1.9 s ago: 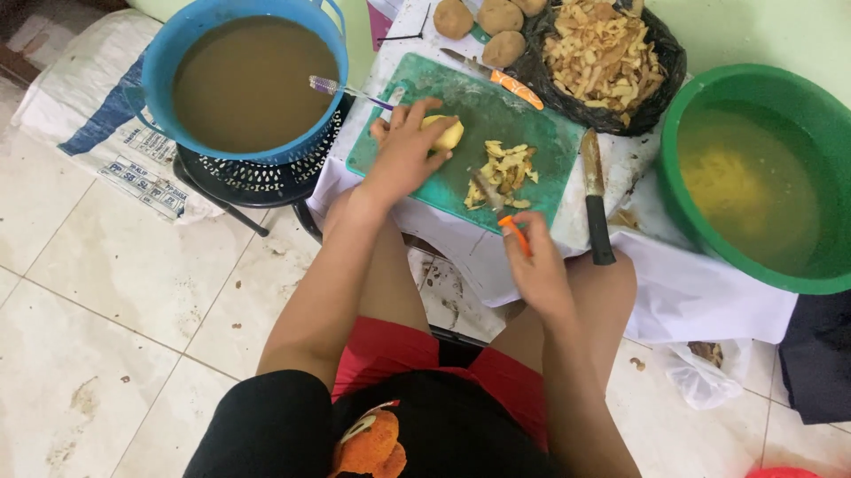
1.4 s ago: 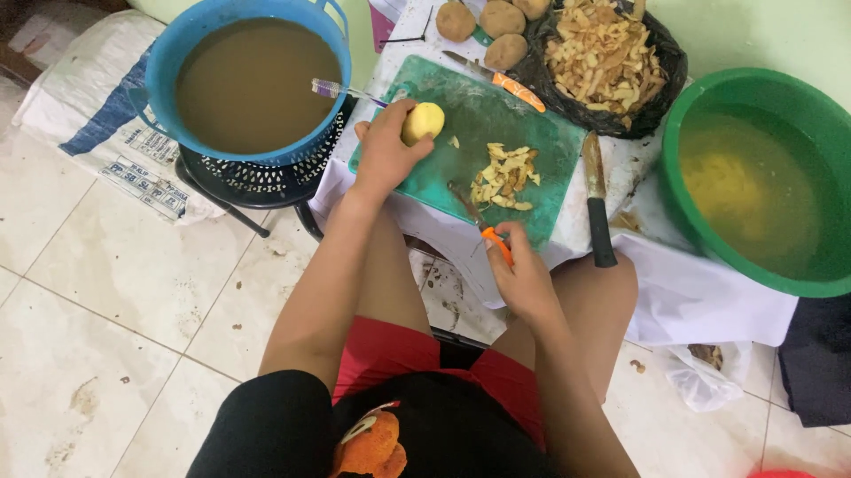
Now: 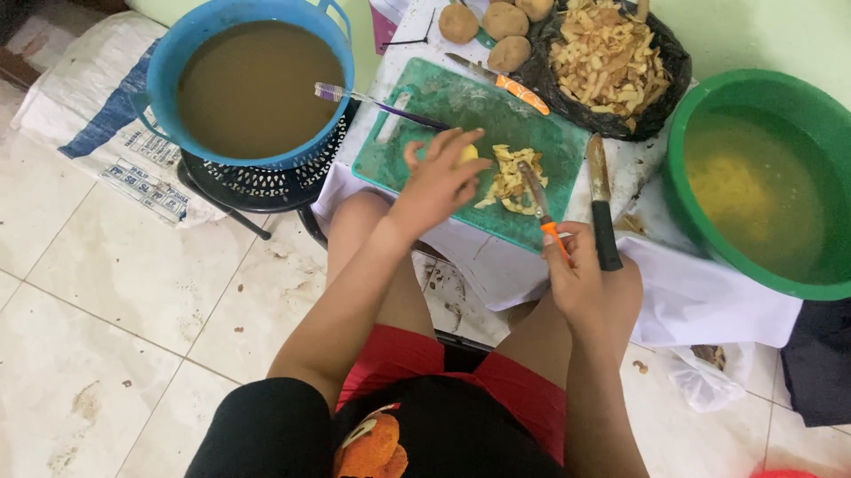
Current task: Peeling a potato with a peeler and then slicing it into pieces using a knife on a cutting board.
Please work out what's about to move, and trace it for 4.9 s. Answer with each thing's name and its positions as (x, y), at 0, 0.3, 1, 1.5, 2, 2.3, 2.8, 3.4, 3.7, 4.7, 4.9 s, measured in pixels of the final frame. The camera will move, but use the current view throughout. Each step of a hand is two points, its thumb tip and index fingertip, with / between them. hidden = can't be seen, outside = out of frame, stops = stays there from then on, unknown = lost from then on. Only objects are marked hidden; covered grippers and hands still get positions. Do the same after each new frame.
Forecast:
peeled yellow potato: (463, 155) (466, 156) (465, 162) (438, 148) (424, 147) stops
orange-handled peeler: (544, 218) (557, 216) (580, 186) (570, 166) (563, 150) stops
pile of potato peels: (515, 179) (515, 179) (515, 179) (515, 179) (515, 179) (515, 179) (515, 179) (507, 167) (508, 174) outside (582, 13)
left hand: (473, 180)/(488, 166) (502, 182)/(491, 184) (476, 186)/(466, 138) (438, 173)/(453, 129) (435, 153)/(423, 120) (407, 131)/(415, 120) (400, 130)/(417, 120) (390, 128)/(415, 119) (388, 129)/(414, 119) (388, 124)/(408, 114) (387, 124)/(407, 115)
right hand: (551, 240)/(553, 235) (564, 240)/(565, 241) (579, 206)/(584, 190) (569, 191)/(577, 173) (456, 145)/(467, 134) (461, 144)/(467, 140) (516, 181)/(512, 184) (487, 159)/(501, 135) (480, 196)/(494, 166) outside (573, 23)/(600, 10)

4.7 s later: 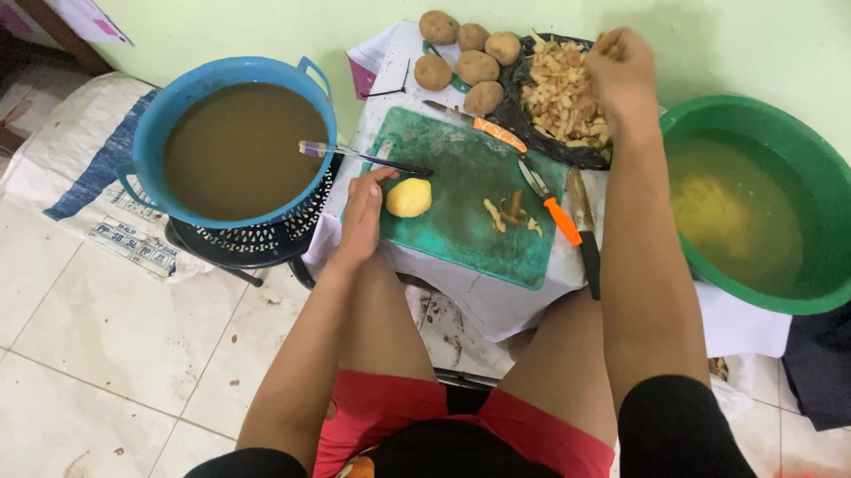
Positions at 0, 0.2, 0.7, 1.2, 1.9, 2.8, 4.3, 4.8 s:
pile of potato peels: (605, 53) (550, 82) hidden hidden hidden hidden hidden hidden
few potato peel scraps: (512, 214) (512, 214) (512, 214) (489, 210) (534, 222) (513, 209) (482, 221) hidden
right hand: (590, 54)/(595, 50) (541, 74)/(565, 61) (544, 123)/(537, 121) (488, 216)/(492, 199) (536, 225)/(535, 205) (514, 217)/(522, 204) (489, 230)/(496, 209) (507, 178)/(523, 171)

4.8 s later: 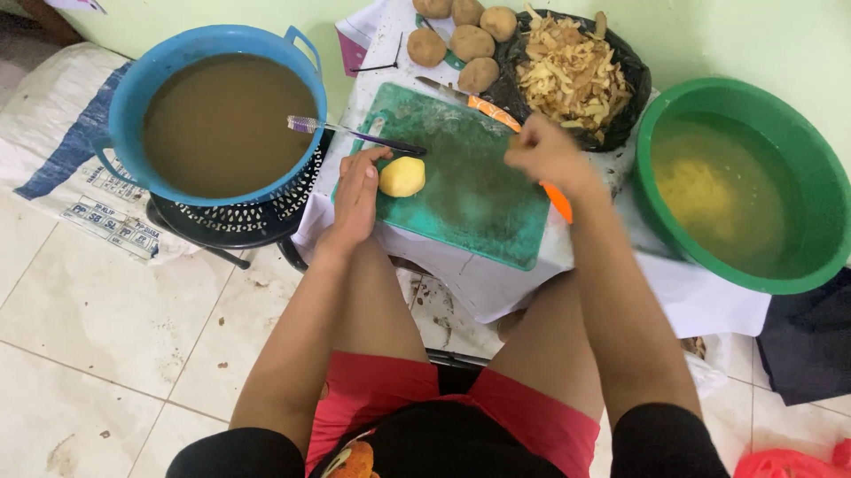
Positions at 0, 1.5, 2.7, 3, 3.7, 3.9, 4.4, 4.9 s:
peeled yellow potato: (402, 177) (502, 204) (480, 188) (491, 196) (494, 197) stops
large black-handled knife: (585, 213) (585, 213) (580, 214) (598, 212) (531, 216) stops
left hand: (364, 166)/(392, 152) (489, 232)/(488, 175) (483, 203)/(484, 167) (491, 208)/(504, 175) (493, 212)/(498, 183) (494, 214)/(494, 189) (492, 209)/(493, 177) unknown
right hand: (508, 154)/(524, 147) (490, 223)/(512, 183) (571, 241)/(586, 221) (595, 236)/(607, 218) (535, 239)/(541, 225) (534, 240)/(539, 228) (527, 240)/(531, 235) (526, 246)/(537, 237)

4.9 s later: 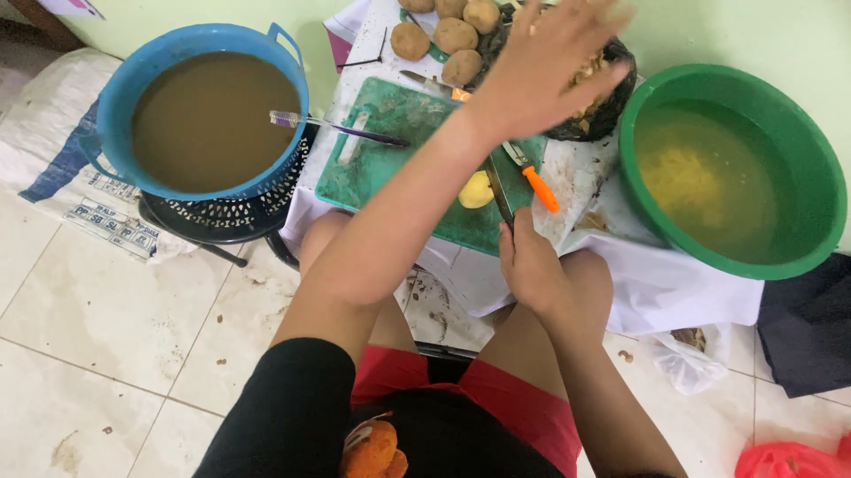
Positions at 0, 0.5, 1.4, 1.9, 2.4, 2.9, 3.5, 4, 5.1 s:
peeled yellow potato: (477, 189) (477, 189) (490, 185) (465, 174) (442, 182) (461, 174) (441, 194) (453, 186) (460, 199)
large black-handled knife: (503, 206) (498, 204) (496, 219) (502, 223) (520, 211) (510, 207) (486, 223) (500, 243) (487, 225)
right hand: (504, 233)/(516, 224) (500, 236)/(511, 231) (503, 233)/(509, 243) (513, 256)/(530, 273) (524, 233)/(534, 253) (518, 222)/(523, 242) (490, 236)/(500, 244) (503, 270)/(513, 279) (494, 255)/(496, 220)

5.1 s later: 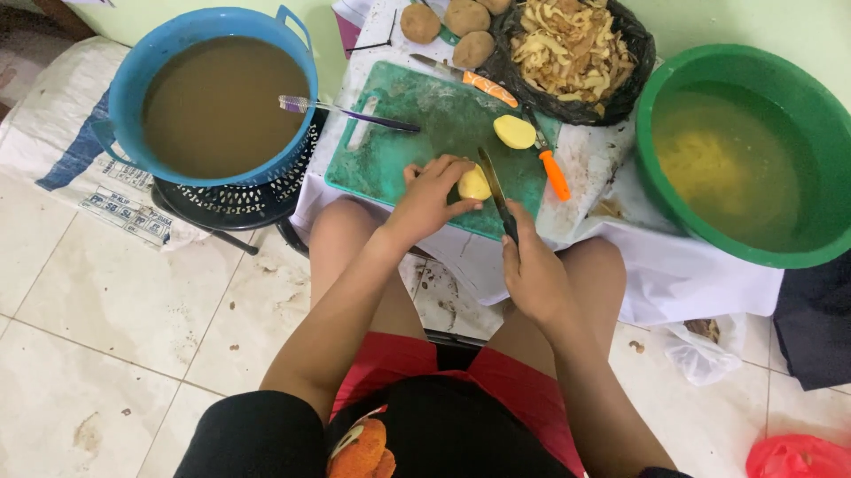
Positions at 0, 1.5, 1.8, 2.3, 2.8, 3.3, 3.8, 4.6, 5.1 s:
right hand: (508, 240)/(511, 204) (508, 257)/(505, 221) (514, 256)/(513, 219) (515, 240)/(513, 207) (515, 239)/(513, 207) (508, 240)/(504, 206) (503, 237)/(501, 206) (507, 250)/(504, 215) (507, 236)/(509, 202)

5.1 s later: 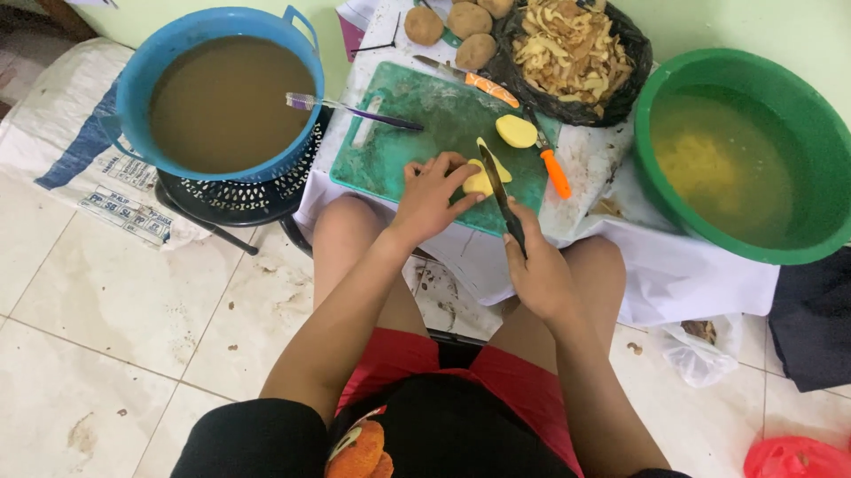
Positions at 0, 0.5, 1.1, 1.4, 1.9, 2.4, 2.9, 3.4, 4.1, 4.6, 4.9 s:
large black-handled knife: (505, 203) (505, 204) (499, 201) (496, 206) (508, 207) (505, 207) (499, 218) (517, 214) (531, 206) (506, 212) (507, 211)
left hand: (481, 195)/(479, 171) (481, 197)/(485, 181) (481, 196)/(483, 182) (478, 194)/(482, 180) (480, 197)/(483, 184) (482, 197)/(484, 183) (481, 198)/(486, 184) (482, 199)/(486, 178) (485, 202)/(487, 167) (493, 207)/(494, 178) (502, 200)/(502, 177)
right hand: (509, 234)/(511, 201) (511, 235)/(510, 200) (506, 236)/(504, 205) (501, 239)/(499, 205) (514, 238)/(515, 208) (508, 239)/(508, 205) (503, 243)/(501, 212) (515, 236)/(517, 204) (532, 231)/(537, 196) (512, 237)/(511, 206) (512, 238)/(511, 206)

